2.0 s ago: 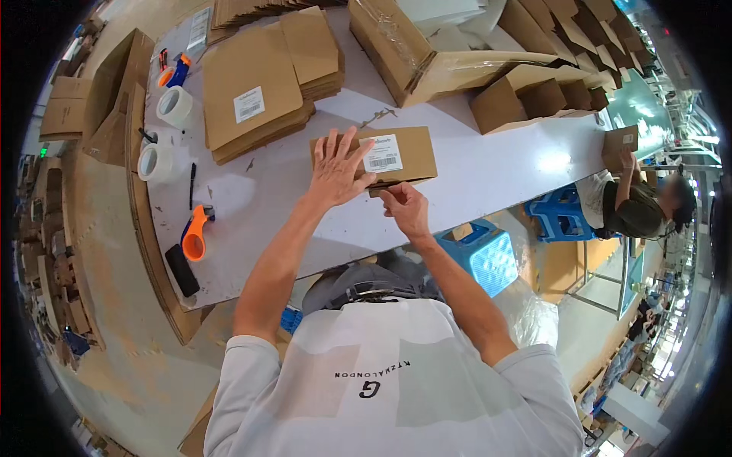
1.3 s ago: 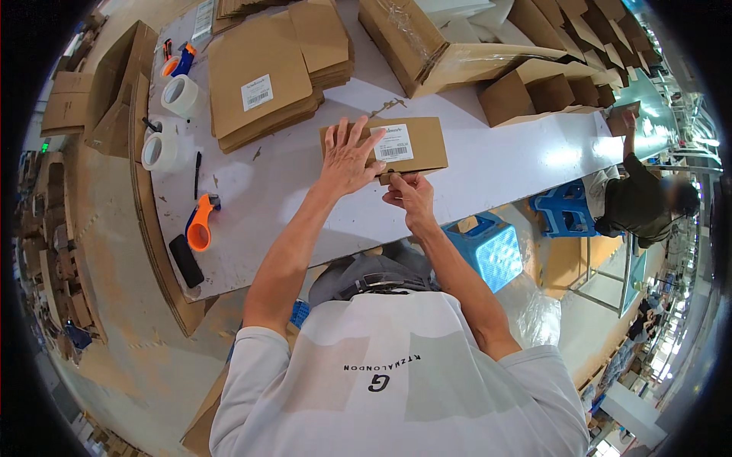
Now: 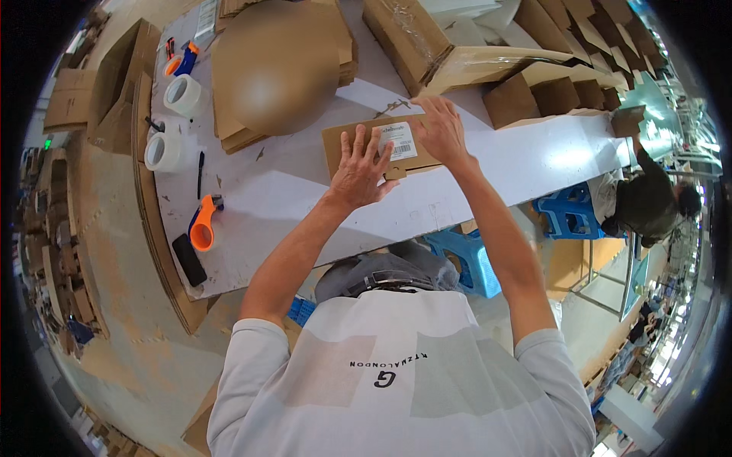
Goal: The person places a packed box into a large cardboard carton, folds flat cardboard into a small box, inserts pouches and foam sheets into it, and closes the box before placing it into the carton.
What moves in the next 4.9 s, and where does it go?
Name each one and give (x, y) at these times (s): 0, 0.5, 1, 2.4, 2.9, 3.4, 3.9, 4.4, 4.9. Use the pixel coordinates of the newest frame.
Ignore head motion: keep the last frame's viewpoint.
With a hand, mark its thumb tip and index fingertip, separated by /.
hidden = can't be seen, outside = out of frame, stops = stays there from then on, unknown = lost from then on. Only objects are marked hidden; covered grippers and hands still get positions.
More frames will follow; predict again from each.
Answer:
closed small cardboard box with label: (385, 147) (380, 145) (382, 193) (291, 376) (284, 373) (296, 350) hidden hidden hidden
left hand: (395, 184)/(391, 144) (392, 174)/(388, 144) (387, 228)/(386, 173) (282, 373)/(286, 389) (277, 363)/(287, 384) (306, 346)/(301, 362) (260, 417)/(261, 413) (306, 253)/(303, 251) (414, 199)/(413, 189)
right hand: (413, 118)/(417, 110) (395, 125)/(399, 118) (387, 156)/(377, 146) (346, 227)/(303, 196) (345, 229)/(302, 194) (351, 222)/(305, 191) (346, 239)/(300, 211) (339, 245)/(327, 226) (453, 189)/(452, 183)

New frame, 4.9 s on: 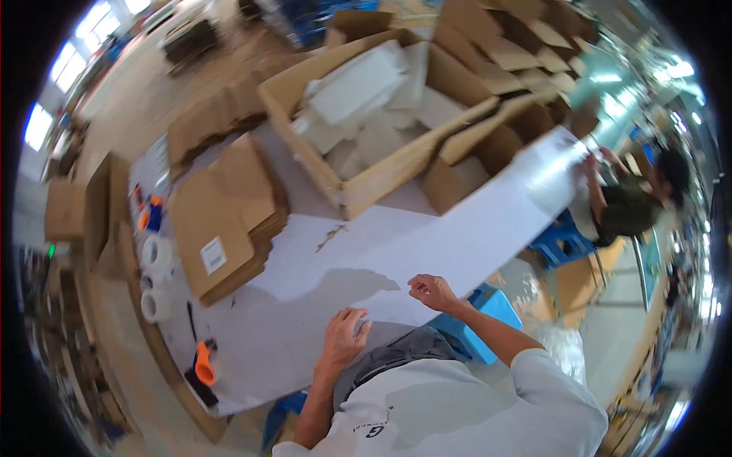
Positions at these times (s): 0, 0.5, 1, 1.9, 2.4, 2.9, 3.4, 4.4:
folding cardboard box with label: (222, 217) (222, 217) (222, 217) (256, 283) (295, 333) (309, 319) (318, 330) (324, 339)
left hand: (365, 324)/(362, 314) (232, 291)/(217, 283) (232, 288)/(215, 274) (181, 307)/(190, 290) (229, 356)/(240, 336) (227, 313)/(237, 306) (231, 323)/(256, 316) (281, 333)/(284, 320)
right hand: (409, 292)/(409, 285) (308, 263)/(303, 249) (272, 221)/(278, 201) (343, 267)/(339, 267) (327, 257)/(333, 235) (335, 240)/(333, 240) (330, 277)/(323, 261) (336, 297)/(331, 289)

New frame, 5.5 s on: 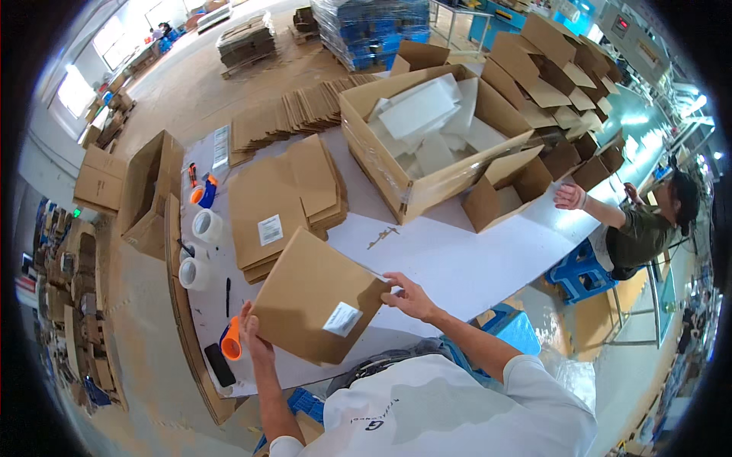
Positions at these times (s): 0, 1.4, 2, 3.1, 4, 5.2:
folding cardboard box with label: (318, 299) (360, 289) (352, 274) (368, 265) (474, 245) (533, 168)
white foam sheet: (420, 106) (411, 112) (422, 87) (373, 277) (471, 259) hidden
left hand: (257, 319)/(253, 302) (313, 320)/(315, 308) (299, 292)/(303, 284) (311, 278)/(313, 277) (393, 288)/(386, 268) (360, 305)/(356, 295)
right hand: (383, 296)/(386, 273) (422, 121)/(405, 103) (434, 114)/(435, 99) (359, 305)/(358, 294) (438, 294)/(435, 276) (441, 271)/(440, 259)

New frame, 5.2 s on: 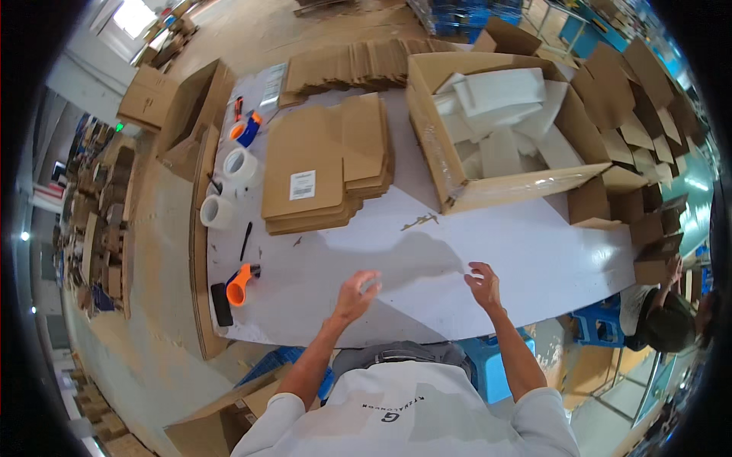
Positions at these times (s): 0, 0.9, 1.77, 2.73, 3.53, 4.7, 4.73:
folding cardboard box with label: (320, 154) (323, 158) (322, 205) (364, 274) (367, 268) (361, 307) (360, 305)
left hand: (376, 287)/(376, 274) (279, 186)/(273, 187) (266, 257)/(267, 251) (320, 292)/(321, 284) (322, 292)/(324, 284) (292, 304)/(315, 290) (290, 303)/(315, 290)
right hand: (469, 275)/(473, 262) (378, 175)/(383, 156) (405, 189)/(406, 176) unknown

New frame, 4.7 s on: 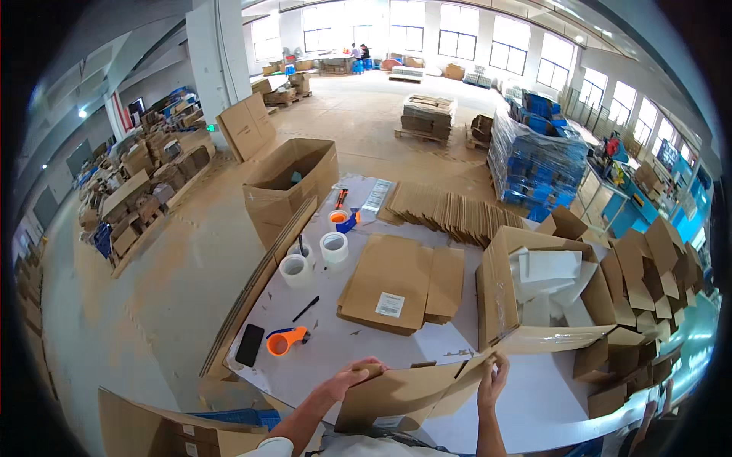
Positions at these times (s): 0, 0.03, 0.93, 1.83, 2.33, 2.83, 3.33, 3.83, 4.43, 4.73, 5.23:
folding cardboard box with label: (412, 394) (412, 392) (410, 399) (407, 406) (405, 405) (403, 405) (403, 404) (407, 408) (419, 379) (427, 375) (410, 384)
left hand: (367, 370)/(384, 369) (366, 369)/(384, 368) (373, 350)/(375, 357) (366, 348)/(384, 355) (385, 371)/(390, 368) (384, 380)/(387, 373) (386, 400)/(390, 382) (383, 403)/(388, 386) (371, 406)/(376, 345) (343, 357)/(358, 340) (361, 370)/(356, 348)
right hand: (486, 362)/(493, 354) (485, 363)/(494, 355) (474, 357)/(466, 364) (447, 403)/(453, 369) (438, 402)/(445, 377) (449, 386)/(445, 383) (430, 411)/(436, 390) (429, 417)/(436, 403) (477, 382)/(459, 378) (500, 382)/(479, 373) (466, 378)/(458, 378)

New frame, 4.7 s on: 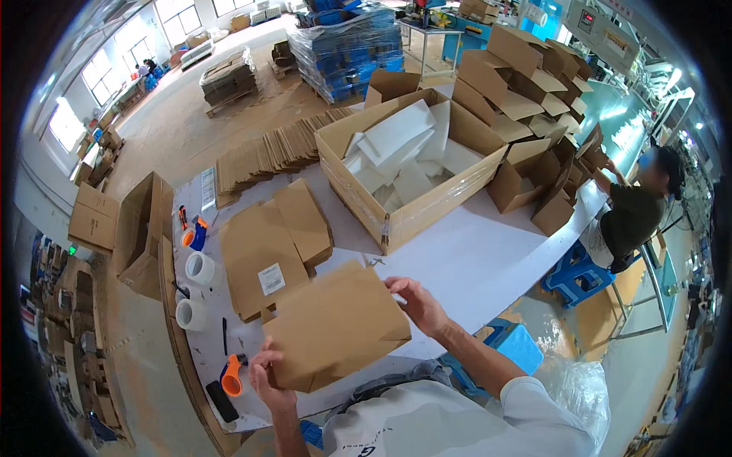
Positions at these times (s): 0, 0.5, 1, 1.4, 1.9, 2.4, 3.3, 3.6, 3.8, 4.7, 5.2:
folding cardboard box with label: (336, 328) (342, 337) (349, 340) (349, 339) (351, 345) (352, 319) (357, 314) (350, 317) (348, 316) (486, 207) (486, 207)
white foam sheet: (398, 129) (398, 129) (398, 129) (396, 130) (388, 143) (411, 253) (361, 324) (361, 319) (361, 316) (483, 217) (483, 217)
left hand: (256, 370)/(258, 342) (293, 357)/(278, 340) (297, 346)/(291, 333) (294, 336)/(296, 330) (296, 348)/(300, 340) (291, 327)/(293, 316) (300, 326)/(301, 316) (293, 329)/(294, 319) (291, 331)/(293, 320) (388, 324)/(386, 316) (391, 330)/(391, 328)
right hand: (414, 281)/(389, 286) (384, 296)/(379, 298) (411, 169)/(414, 153) (397, 146)/(384, 129) (408, 137)/(403, 131) (398, 281)/(389, 265) (355, 342)/(341, 333) (337, 350)/(331, 340) (336, 368)/(321, 355) (497, 248)/(508, 226) (560, 243)/(560, 239)

